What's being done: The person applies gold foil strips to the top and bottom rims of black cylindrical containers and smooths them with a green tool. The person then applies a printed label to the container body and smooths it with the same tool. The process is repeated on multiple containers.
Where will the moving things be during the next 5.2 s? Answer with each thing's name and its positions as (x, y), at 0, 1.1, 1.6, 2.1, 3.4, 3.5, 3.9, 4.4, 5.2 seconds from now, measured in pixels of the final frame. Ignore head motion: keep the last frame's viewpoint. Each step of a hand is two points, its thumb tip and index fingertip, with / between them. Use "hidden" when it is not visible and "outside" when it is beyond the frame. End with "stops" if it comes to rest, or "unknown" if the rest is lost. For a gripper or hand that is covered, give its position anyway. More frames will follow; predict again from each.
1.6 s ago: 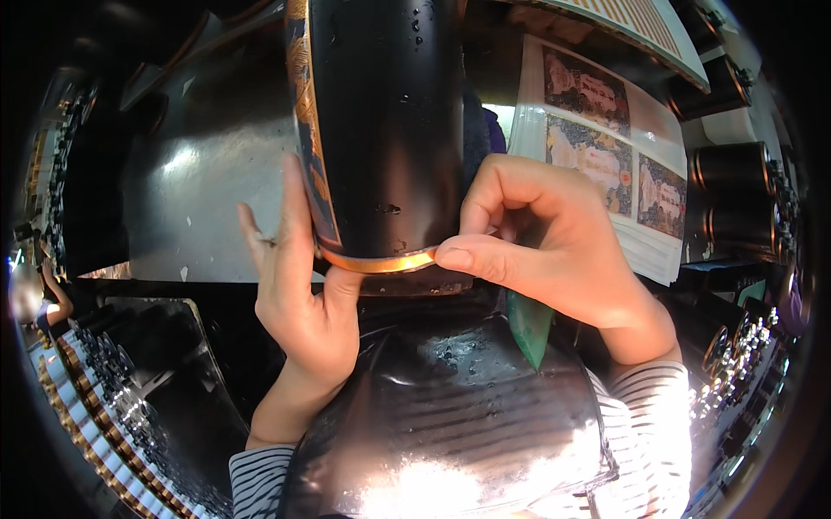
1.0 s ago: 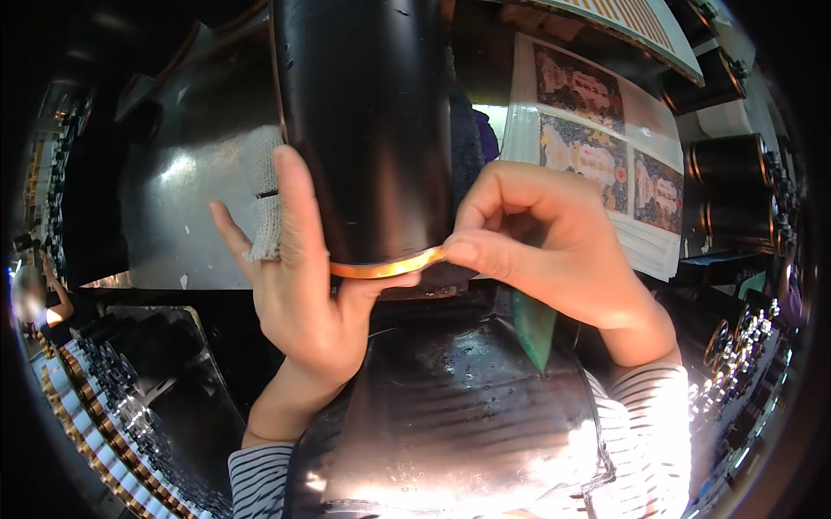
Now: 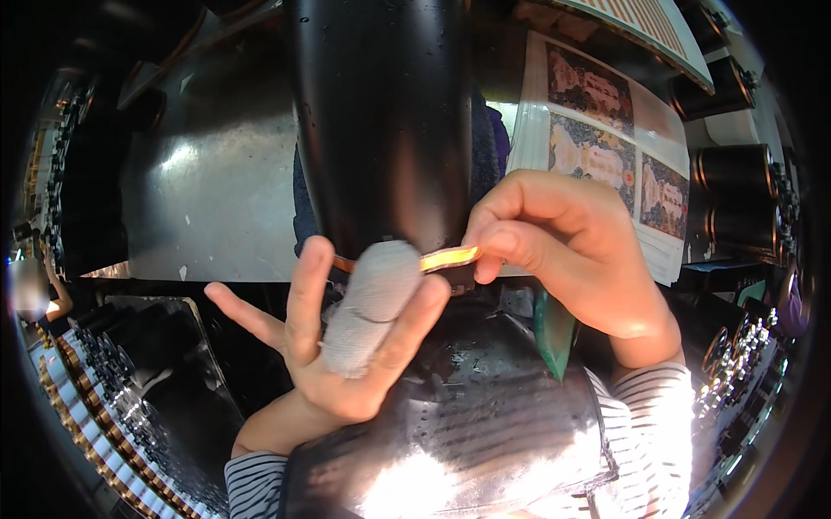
black cylindrical bottle: (386, 127) (376, 120) (375, 106) (373, 105) (416, 102) (417, 115) (395, 92) (412, 100) (84, 188)
green scraper: (554, 331) (596, 273) (463, 275) (565, 202) (599, 80) (598, 80) (616, 70) (637, 71) (662, 98)
gold foil strip: (428, 259) (384, 270) (347, 244) (379, 239) (421, 285) (427, 278) (407, 281) (404, 245) (127, 201)
left hand: (390, 303)/(427, 278) (432, 258)/(330, 81) (371, 280)/(291, 177) (407, 273)/(463, 248) (370, 43)/outside (425, 43)/outside (327, 61)/outside outside (48, 169)/(50, 183)
right hand: (477, 248)/(482, 245) (563, 141)/(536, 166) (497, 260)/(519, 191) (601, 169)/(592, 146) (613, 47)/(611, 50) (611, 47)/(608, 48) (630, 38)/(627, 39) (652, 46)/(637, 35) (684, 67)/(674, 55)

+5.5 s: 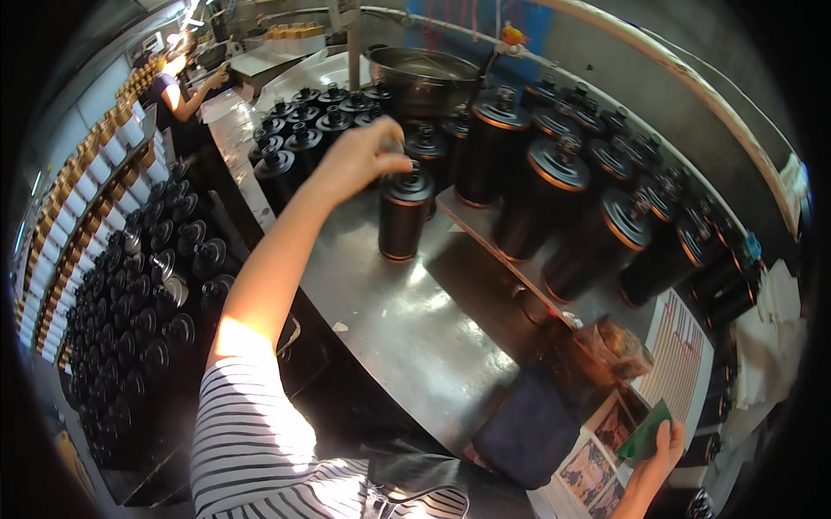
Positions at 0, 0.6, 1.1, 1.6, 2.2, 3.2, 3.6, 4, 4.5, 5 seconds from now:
black cylindrical bottle: hidden (375, 310) (566, 435) (515, 372) (526, 385) (573, 403) stops
green scraper: (645, 433) (615, 444) (598, 500) outside outside (667, 516) (619, 449) (618, 441) (611, 442) (565, 499)
printed dragon label: hidden hidden (627, 517) (624, 502) (598, 508) (640, 482) (645, 398) (664, 383) (658, 410) (618, 428)
left hand: (393, 150)/(383, 137) (374, 260)/(352, 248) (604, 393)/(601, 378) (546, 329)/(536, 330) (558, 328)/(556, 307) (543, 453)/(566, 388) (586, 371)/(574, 370) (592, 358)/(579, 360) (588, 347)/(572, 364) (522, 430)/(505, 424)
right hand: (666, 420)/(666, 417) (640, 422)/(626, 420) (523, 482)/(572, 450) (611, 511)/(612, 510) outside (679, 478)/(669, 474) (619, 393)/(618, 401) (618, 387)/(621, 392) (628, 389)/(617, 392) (570, 455)/(562, 454)

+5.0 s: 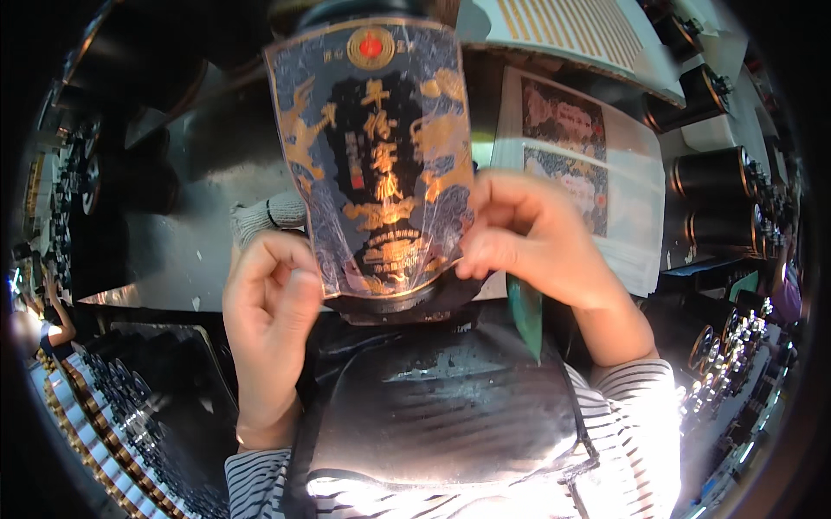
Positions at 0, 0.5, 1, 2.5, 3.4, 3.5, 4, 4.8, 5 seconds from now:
green scraper: (525, 313) (664, 272) hidden hidden (544, 144) (535, 140) (489, 247) (518, 276) (511, 274)
printed dragon label: (377, 162) hidden hidden hidden (327, 97) (332, 95) (360, 101) (367, 148) (367, 155)
left hand: (317, 272)/(310, 272) (195, 142)/(203, 120) unknown
right hand: (458, 234)/(459, 231) (586, 66)/(555, 60) unknown

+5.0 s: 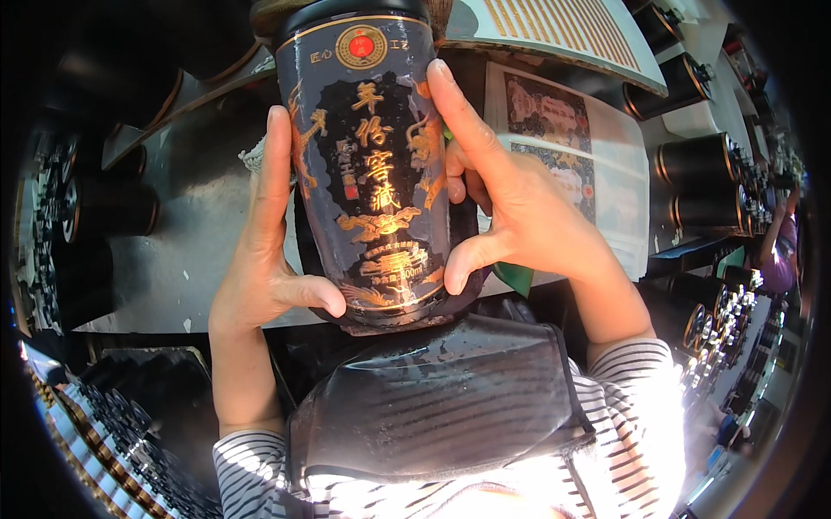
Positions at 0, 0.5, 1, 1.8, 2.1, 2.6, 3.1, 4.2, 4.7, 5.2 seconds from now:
black cylindrical bottle: (370, 162) (368, 162) (370, 160) (377, 165) (392, 160) (360, 163) (360, 170) (376, 165) (374, 160) (364, 164)
green scraper: (514, 276) (523, 257) (523, 249) (522, 257) (543, 265) (582, 188) (325, 388) (358, 139) (423, 344) (425, 396)
printed dragon label: (371, 169) (374, 162) (373, 163) (380, 178) (403, 167) (398, 157) (394, 169) (387, 178) (373, 164) (354, 170)
left hand: (349, 327)/(279, 123) (329, 330)/(256, 118) (302, 254)/(252, 92) (298, 264)/(256, 101) (400, 333)/(313, 165) (394, 279)/(299, 146) (261, 259)/(252, 192) (399, 298)/(279, 184) (403, 297)/(281, 191) (411, 303)/(280, 191)
right hand: (476, 150)/(454, 138) (489, 133)/(461, 120) (492, 133)/(466, 119) (499, 138)/(468, 123) (554, 122)/(499, 103) (611, 124)/(641, 68) (387, 293)/(366, 280) (399, 189)/(432, 166) (437, 339)/(437, 330) (450, 350)/(454, 328)

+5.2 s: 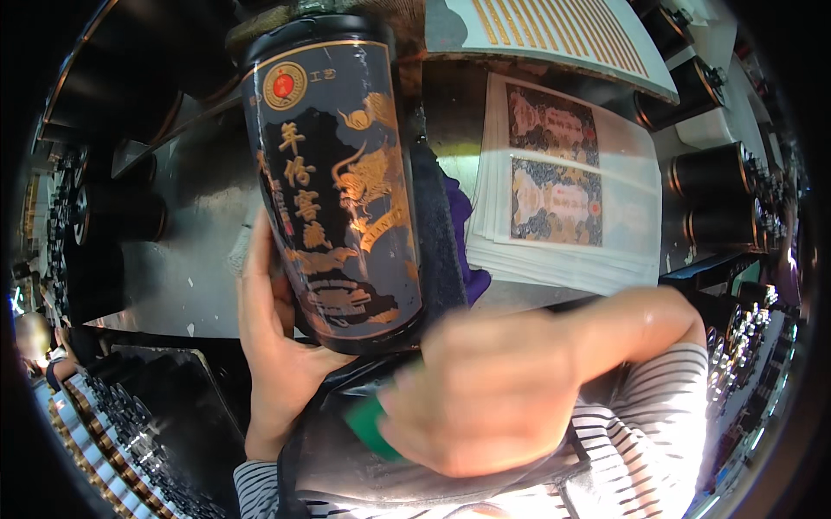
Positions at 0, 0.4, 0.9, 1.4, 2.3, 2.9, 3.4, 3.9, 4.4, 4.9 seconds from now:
black cylindrical bottle: (335, 188) (333, 182) (327, 189) (346, 186) (352, 173) (347, 186) (333, 159) stops
green scraper: (374, 426) (365, 429) (328, 137) (383, 5) (316, 331) (583, 252) (667, 149) (672, 186) (665, 321) (520, 118)
gold foil strip: hidden hidden hidden hidden hidden hidden (621, 18) (662, 148) (473, 222) (322, 61)
printed dragon label: (325, 195) (324, 188) (317, 196) (343, 193) (383, 160) (369, 188) (374, 145) stops
left hand: (389, 326)/(266, 211) (369, 308)/(295, 226) (364, 318)/(297, 227) (381, 323)/(280, 204) (378, 342)/(265, 219) (392, 371)/(227, 183) (277, 163)/(241, 61) (644, 213)/(622, 227) (366, 233)/(359, 239) (252, 74)/(244, 90)
right hand: (409, 381)/(405, 362) (395, 374)/(400, 359) (392, 157)/(399, 116) (404, 95)/(418, 63) (385, 268)/(363, 249) (601, 258)/(599, 229) (650, 104)/(655, 81) (678, 238)/(702, 192) (549, 190)/(513, 170) (385, 38)/(412, 50)

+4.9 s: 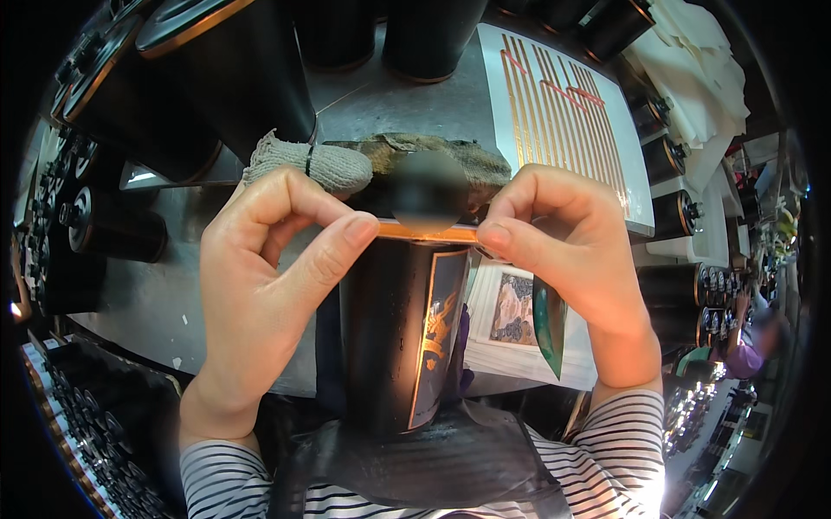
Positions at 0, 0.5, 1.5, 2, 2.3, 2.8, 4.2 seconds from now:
black cylindrical bottle: (404, 318) (404, 318) (394, 306) (403, 276) (406, 314) (407, 296) (434, 336)
green scraper: (548, 324) (542, 321) (537, 316) (548, 319) (553, 330) (567, 312) (573, 307)
gold foil strip: (427, 234) (423, 234) (414, 231) (419, 227) (415, 225) (431, 221) (500, 224)
printed dragon label: (439, 335) (439, 335) (438, 333) (423, 328) (414, 325) hidden (422, 357)
left hand: (368, 227)/(349, 229) (366, 230)/(343, 229) (405, 310)/(350, 203) (432, 312)/(490, 246) (444, 354)/(334, 202) (439, 339)/(473, 234) (461, 354)/(444, 216)
right hand: (478, 230)/(487, 235) (472, 242)/(492, 236) (468, 234)/(493, 235) (500, 184)/(501, 218) (489, 238)/(492, 243) (521, 205)/(513, 230) (531, 206)/(524, 227)

